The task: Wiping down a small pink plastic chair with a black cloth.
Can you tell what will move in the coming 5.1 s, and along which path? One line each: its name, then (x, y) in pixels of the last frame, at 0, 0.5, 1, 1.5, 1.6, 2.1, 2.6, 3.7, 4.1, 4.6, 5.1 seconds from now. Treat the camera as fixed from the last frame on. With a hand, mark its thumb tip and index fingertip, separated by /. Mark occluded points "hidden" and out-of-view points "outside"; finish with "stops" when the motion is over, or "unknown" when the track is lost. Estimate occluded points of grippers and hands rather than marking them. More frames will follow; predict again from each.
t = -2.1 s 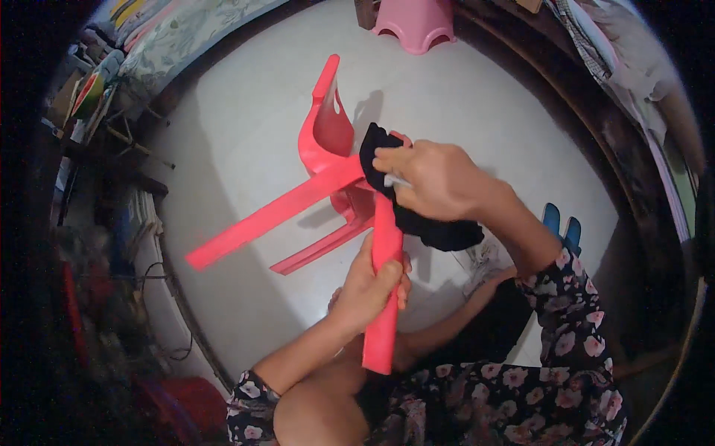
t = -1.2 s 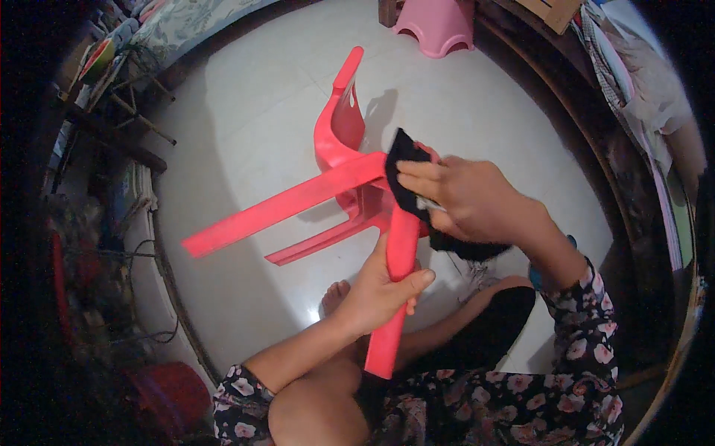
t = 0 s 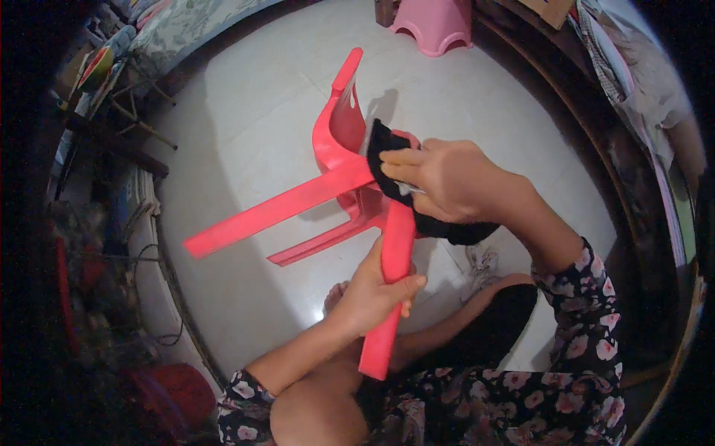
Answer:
coral-pink plastic chair with backrest: (361, 186) (358, 189) (359, 189) (361, 188) (361, 190) (368, 190) (362, 190) (358, 190) (358, 194) (342, 204) (325, 218)
black cloth: (397, 190) (394, 192) (391, 191) (387, 187) (398, 199) (402, 285) (396, 204) (406, 228) (390, 211) (368, 205) (368, 205)
left hand: (424, 279)/(410, 235) (421, 284)/(408, 239) (421, 286)/(409, 241) (422, 285)/(408, 239) (420, 286)/(407, 240) (370, 267)/(400, 239) (362, 255)/(398, 244) (404, 272)/(393, 242) (417, 281)/(404, 249) (428, 284)/(413, 240) (151, 255)/(170, 223)
right hand: (429, 198)/(397, 171) (427, 199)/(395, 171) (421, 196)/(392, 172) (418, 192)/(386, 166) (432, 207)/(398, 180) (438, 318)/(397, 288) (418, 222)/(400, 191) (427, 254)/(411, 212) (417, 227)/(393, 197) (401, 204)/(371, 188) (396, 211)/(358, 189)

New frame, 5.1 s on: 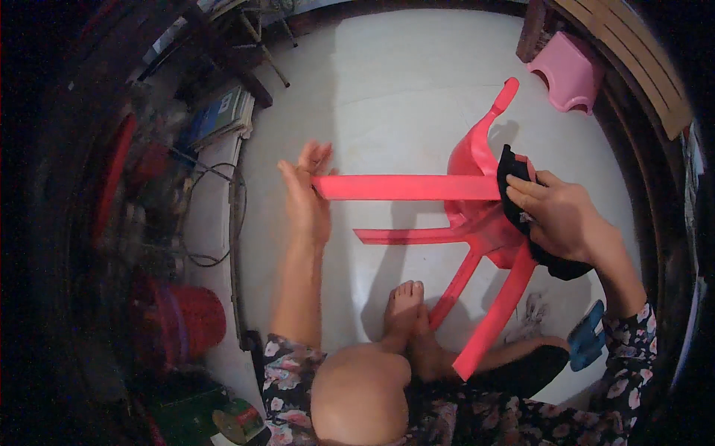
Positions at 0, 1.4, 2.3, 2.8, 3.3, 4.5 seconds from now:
coral-pink plastic chair with backrest: (487, 203) (530, 190) (543, 184) (546, 194) (547, 178) (542, 172)
black cloth: (515, 210) (437, 184) (490, 208) (431, 205) (523, 170) (503, 186)
left hand: (270, 159)/(298, 142) (328, 164)/(361, 147) (394, 193)/(416, 217) (404, 201)/(408, 196) (390, 192)/(411, 193) (396, 197)/(406, 187)
right hand: (534, 225)/(514, 192) (458, 214)/(447, 184) (503, 225)/(502, 202) (426, 250)/(425, 212) (521, 213)/(524, 194) (512, 216)/(512, 189)

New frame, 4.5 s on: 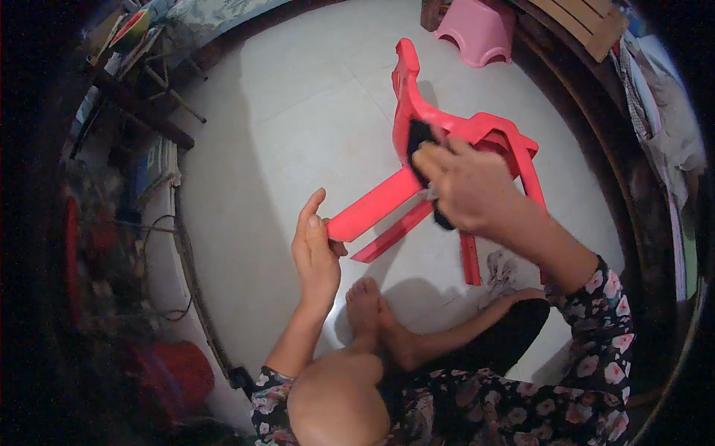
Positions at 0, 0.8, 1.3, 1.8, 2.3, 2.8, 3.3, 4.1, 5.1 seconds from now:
coral-pink plastic chair with backrest: (460, 136) (460, 151) (479, 150) (466, 174) (461, 184) (462, 183) (462, 183) (461, 174) (437, 187)
black cloth: (421, 162) (470, 154) (415, 179) (403, 207) (406, 212) (420, 201) (410, 219) (435, 170) (450, 173)
left hand: (311, 212)/(323, 193) (310, 218)/(317, 196) (378, 236)/(376, 193) (340, 280)/(347, 235) (344, 287)/(347, 240) (336, 289)/(341, 245) stops
right hand: (439, 190)/(432, 162) (478, 154)/(472, 137) (429, 222)/(421, 194) (416, 259)/(408, 217) (420, 270)/(412, 227) (427, 251)/(423, 212) (417, 272)/(413, 232) (440, 217)/(440, 183) (451, 217)/(455, 185)

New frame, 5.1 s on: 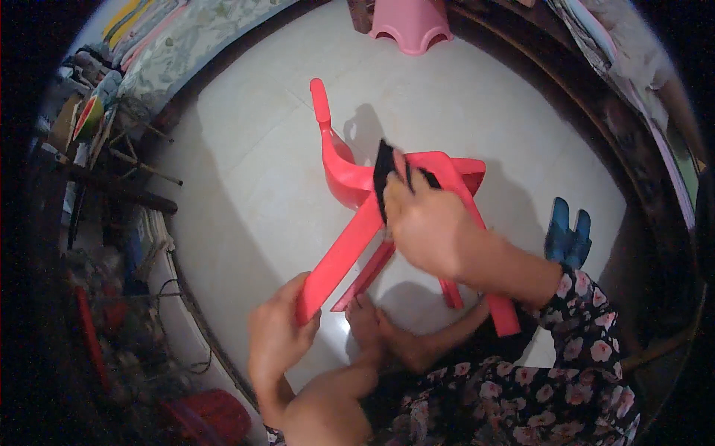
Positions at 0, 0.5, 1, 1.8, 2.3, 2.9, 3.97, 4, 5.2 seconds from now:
coral-pink plastic chair with backrest: (374, 198) (368, 207) (365, 202) (369, 199) (387, 203) (387, 205) (476, 196) (476, 196) (410, 216)
black cloth: (389, 178) (389, 194) (377, 222) (390, 182) (421, 228) (418, 229) (375, 250) (365, 248) (392, 173)
left hand: (313, 317)/(307, 277) (315, 317)/(306, 278) (316, 316)/(309, 275) (313, 315)/(305, 274) (312, 324)/(307, 283) (307, 324)/(303, 280) (407, 301)/(326, 189) (400, 289)/(322, 188) (387, 216)/(420, 173)
right hand: (403, 221)/(398, 188) (408, 232)/(403, 206) (407, 248)/(392, 223) (404, 221)/(403, 198) (427, 207)/(430, 191) (424, 208)/(431, 202) (389, 233)/(363, 176) (374, 249)/(344, 187) (434, 218)/(439, 170)

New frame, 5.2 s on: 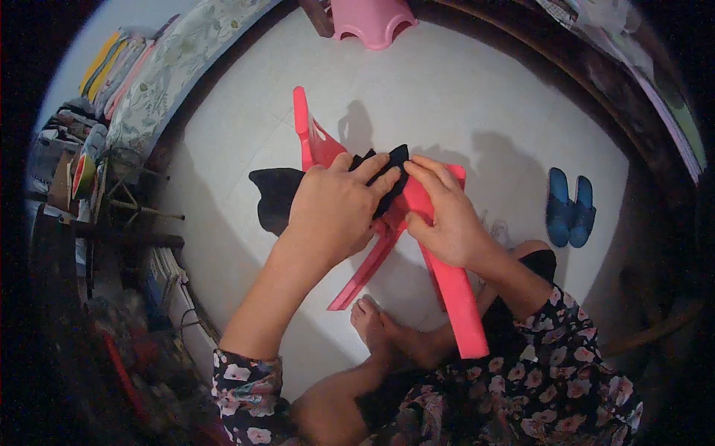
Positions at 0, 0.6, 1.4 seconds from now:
left hand: (367, 219)/(392, 171) (379, 217)/(402, 173) (350, 227)/(361, 178)
right hand: (415, 213)/(412, 163) (412, 229)/(427, 167) (413, 227)/(420, 165)

